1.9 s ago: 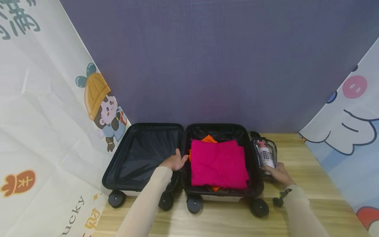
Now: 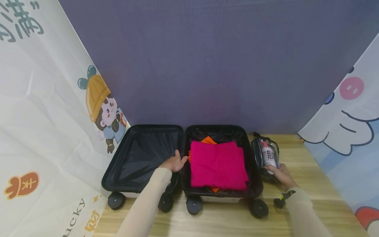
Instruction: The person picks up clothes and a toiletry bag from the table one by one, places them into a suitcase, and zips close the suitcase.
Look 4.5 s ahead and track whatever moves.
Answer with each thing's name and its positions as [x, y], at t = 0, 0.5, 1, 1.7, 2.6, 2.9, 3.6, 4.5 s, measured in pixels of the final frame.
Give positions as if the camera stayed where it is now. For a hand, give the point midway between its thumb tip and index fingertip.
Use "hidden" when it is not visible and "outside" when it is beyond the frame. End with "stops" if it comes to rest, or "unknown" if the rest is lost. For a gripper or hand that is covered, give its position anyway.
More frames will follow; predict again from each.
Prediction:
clear toiletry bag with bottles: [267, 157] [268, 156] [270, 155] [269, 154] [269, 152] [268, 150] [265, 148] [261, 146]
right hand: [268, 168] [270, 167] [272, 166] [273, 164] [275, 161] [275, 159] [273, 156] [270, 155]

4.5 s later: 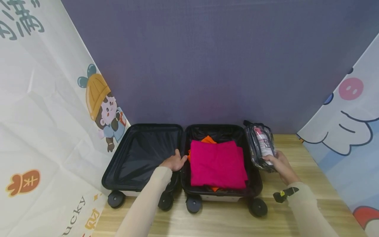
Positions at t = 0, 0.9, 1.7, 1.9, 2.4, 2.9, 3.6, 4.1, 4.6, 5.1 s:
clear toiletry bag with bottles: [261, 146] [255, 145] [246, 147] [244, 147] [239, 150] [235, 151] [229, 154] stops
right hand: [270, 155] [264, 153] [257, 153] [254, 153] [249, 156] [245, 156] [239, 158] [237, 156] stops

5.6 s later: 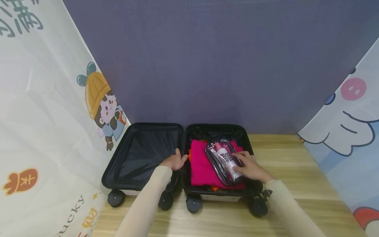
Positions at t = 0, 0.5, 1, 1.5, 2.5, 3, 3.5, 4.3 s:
left hand: [183, 153] [182, 153] [181, 153] [181, 153] [181, 153] [181, 153] [179, 158] [122, 161]
right hand: [234, 162] [231, 167] [230, 167] [229, 168] [253, 158] stops

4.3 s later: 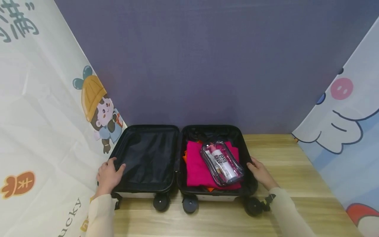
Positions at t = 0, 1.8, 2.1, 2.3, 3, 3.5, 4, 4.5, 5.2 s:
white suitcase lid with black lining: [142, 159] [143, 159] [143, 159] [142, 158] [140, 153] [139, 150] [140, 147] [141, 145] [145, 140]
left hand: [119, 163] [105, 184] [106, 182] [104, 180] [97, 164] [98, 158] [102, 153] [105, 151] [118, 149]

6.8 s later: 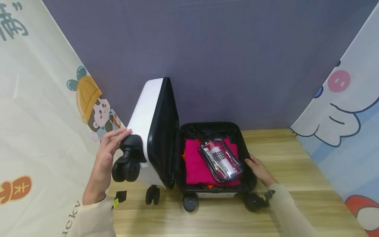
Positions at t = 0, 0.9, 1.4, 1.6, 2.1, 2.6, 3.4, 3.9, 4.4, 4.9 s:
white suitcase lid with black lining: [152, 134] [157, 133] [160, 133] [161, 133] [160, 133] [162, 133] [170, 132] [177, 132] [185, 134] [194, 136]
left hand: [121, 141] [133, 144] [141, 146] [143, 146] [148, 149] [153, 145] [167, 143] [178, 142] [198, 144] [217, 145]

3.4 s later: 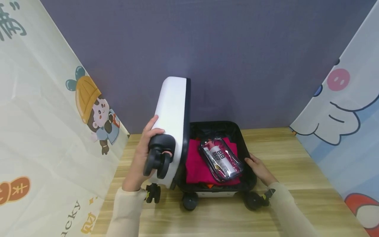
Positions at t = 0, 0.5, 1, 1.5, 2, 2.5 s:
white suitcase lid with black lining: [171, 132] [178, 132] [185, 133] [194, 135] [202, 139] [208, 142]
left hand: [167, 142] [178, 141] [198, 143] [217, 144] [232, 155] [246, 160]

